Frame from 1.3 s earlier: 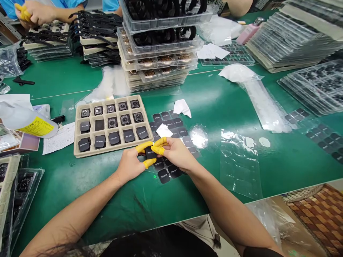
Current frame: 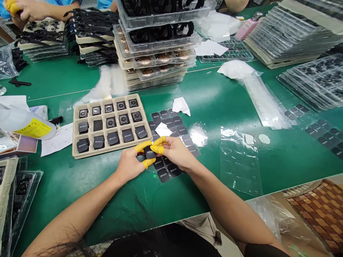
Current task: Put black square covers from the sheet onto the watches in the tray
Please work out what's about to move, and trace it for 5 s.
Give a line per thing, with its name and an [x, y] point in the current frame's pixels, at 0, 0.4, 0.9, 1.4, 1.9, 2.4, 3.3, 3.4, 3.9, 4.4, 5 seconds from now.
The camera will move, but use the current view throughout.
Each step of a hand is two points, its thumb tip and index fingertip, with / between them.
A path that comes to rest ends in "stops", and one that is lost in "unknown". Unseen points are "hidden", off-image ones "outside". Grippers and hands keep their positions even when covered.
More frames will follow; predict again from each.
black square smartwatch body: [150, 153] [150, 153] [149, 151] [139, 133] [97, 125] stops
black square smartwatch body: [111, 123] [111, 123] [111, 123] [111, 123] [118, 124] [127, 126] [146, 150] [147, 150] [147, 149] [147, 152] [150, 155]
small white wiping cloth: [163, 130] [163, 130] [163, 130] [163, 130] [163, 130] [163, 130] [163, 130] [163, 130] [162, 137] [165, 137] [169, 131]
clear sheet of black square covers: [167, 169] [167, 169] [167, 169] [167, 169] [167, 169] [167, 169] [167, 169] [167, 169] [167, 169] [167, 169] [168, 162]
left hand: [152, 159]/[152, 143] [152, 160]/[152, 143] [156, 161]/[152, 143] [144, 149]/[148, 142] [145, 160]/[154, 156] [151, 157]/[150, 147] [153, 157]/[148, 141] [153, 158]/[148, 142] [152, 158]/[148, 142] [153, 159]/[148, 143] [155, 161]/[151, 146]
right hand: [149, 152]/[153, 147] [149, 151]/[153, 147] [149, 148]/[150, 140] [134, 129]/[136, 124] [104, 124]/[109, 121] [126, 130]/[124, 124] [187, 122]/[191, 117] [174, 125]/[174, 119] [151, 141]/[152, 143] [160, 141]/[157, 133] [159, 142]/[157, 143]

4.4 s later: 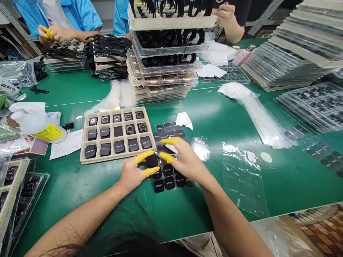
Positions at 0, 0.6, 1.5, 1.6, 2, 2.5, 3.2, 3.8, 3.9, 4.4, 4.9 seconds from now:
left hand: [158, 168]/[153, 153] [160, 171]/[157, 156] [162, 176]/[158, 156] [162, 178]/[159, 156] [161, 175]/[158, 155] [159, 172]/[156, 153] stops
right hand: [166, 151]/[162, 144] [164, 152]/[162, 153] [168, 150]/[162, 150] [166, 151]/[161, 150] [170, 147]/[171, 147] [158, 161]/[159, 157] [157, 161]/[158, 157] [157, 160]/[158, 156] [157, 161]/[158, 151] [155, 159]/[156, 152] [156, 158]/[158, 154]

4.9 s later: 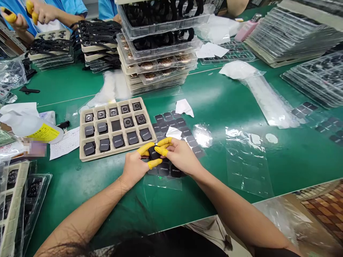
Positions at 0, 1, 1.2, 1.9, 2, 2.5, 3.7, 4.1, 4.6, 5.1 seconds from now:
black square smartwatch body: [154, 153] [154, 153] [154, 153] [154, 153] [154, 154] [154, 153] [116, 126] stops
black square smartwatch body: [128, 122] [128, 122] [128, 122] [128, 122] [128, 122] [128, 122] hidden hidden [135, 119] [150, 151]
left hand: [160, 161]/[155, 144] [158, 161]/[154, 145] [158, 161]/[154, 145] [159, 161]/[154, 144] [159, 161]/[154, 145] [159, 161]/[155, 144] [149, 156]/[155, 151] [149, 156]/[155, 151] [151, 154]/[155, 149] [159, 159]/[150, 141]
right hand: [155, 150]/[158, 146] [154, 151]/[158, 148] [154, 151]/[158, 148] [154, 151]/[158, 148] [154, 151]/[158, 148] [154, 150]/[158, 148] [119, 121]/[122, 120] [126, 123]/[128, 119] [133, 124]/[132, 119] [152, 149]/[149, 147]

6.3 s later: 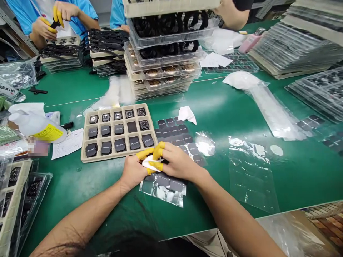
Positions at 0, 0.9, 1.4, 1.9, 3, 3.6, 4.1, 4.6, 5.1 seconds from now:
black square smartwatch body: [148, 162] [152, 158] [151, 156] [153, 159] [150, 153] [156, 160] [155, 160] stops
small white wiping cloth: [151, 164] [154, 156] [180, 137] hidden [180, 137] stops
clear sheet of black square covers: [164, 187] [164, 187] [164, 187] [171, 160] [168, 156] [165, 175] stops
left hand: [160, 167]/[155, 150] [158, 166]/[154, 150] [158, 163]/[150, 147] [160, 169]/[153, 150] [158, 162]/[149, 144] [160, 169]/[158, 151] [160, 168]/[156, 151] stops
right hand: [159, 159]/[159, 159] [158, 150]/[160, 152] [174, 142]/[174, 136] [175, 147]/[171, 140] [190, 135]/[188, 135] [155, 159]/[159, 155] [154, 158]/[158, 154] [154, 158]/[156, 149] [155, 157]/[158, 152]

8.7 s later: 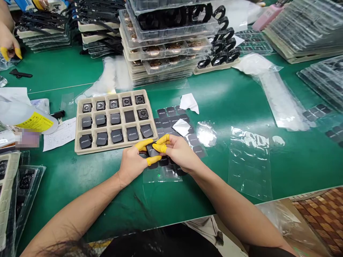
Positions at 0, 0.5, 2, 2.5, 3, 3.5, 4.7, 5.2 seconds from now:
black square smartwatch body: [153, 150] [153, 151] [128, 116] stops
black square smartwatch body: [143, 114] [143, 114] [149, 123] [151, 151] [150, 149] [151, 150] [151, 150] [153, 152]
small white wiping cloth: [181, 127] [181, 127] [181, 127] [181, 127] [181, 127] [157, 139] [168, 126] [168, 126]
left hand: [159, 158]/[152, 141] [160, 159]/[154, 141] [156, 151]/[149, 136] [158, 158]/[154, 140] [157, 156]/[151, 140] [157, 157]/[152, 140] stops
right hand: [151, 149]/[158, 145] [153, 146]/[153, 139] [150, 122]/[148, 120] [152, 148]/[152, 147] [192, 121]/[192, 114] [158, 140]/[162, 142] [167, 146]/[167, 140] [153, 150]/[157, 146]

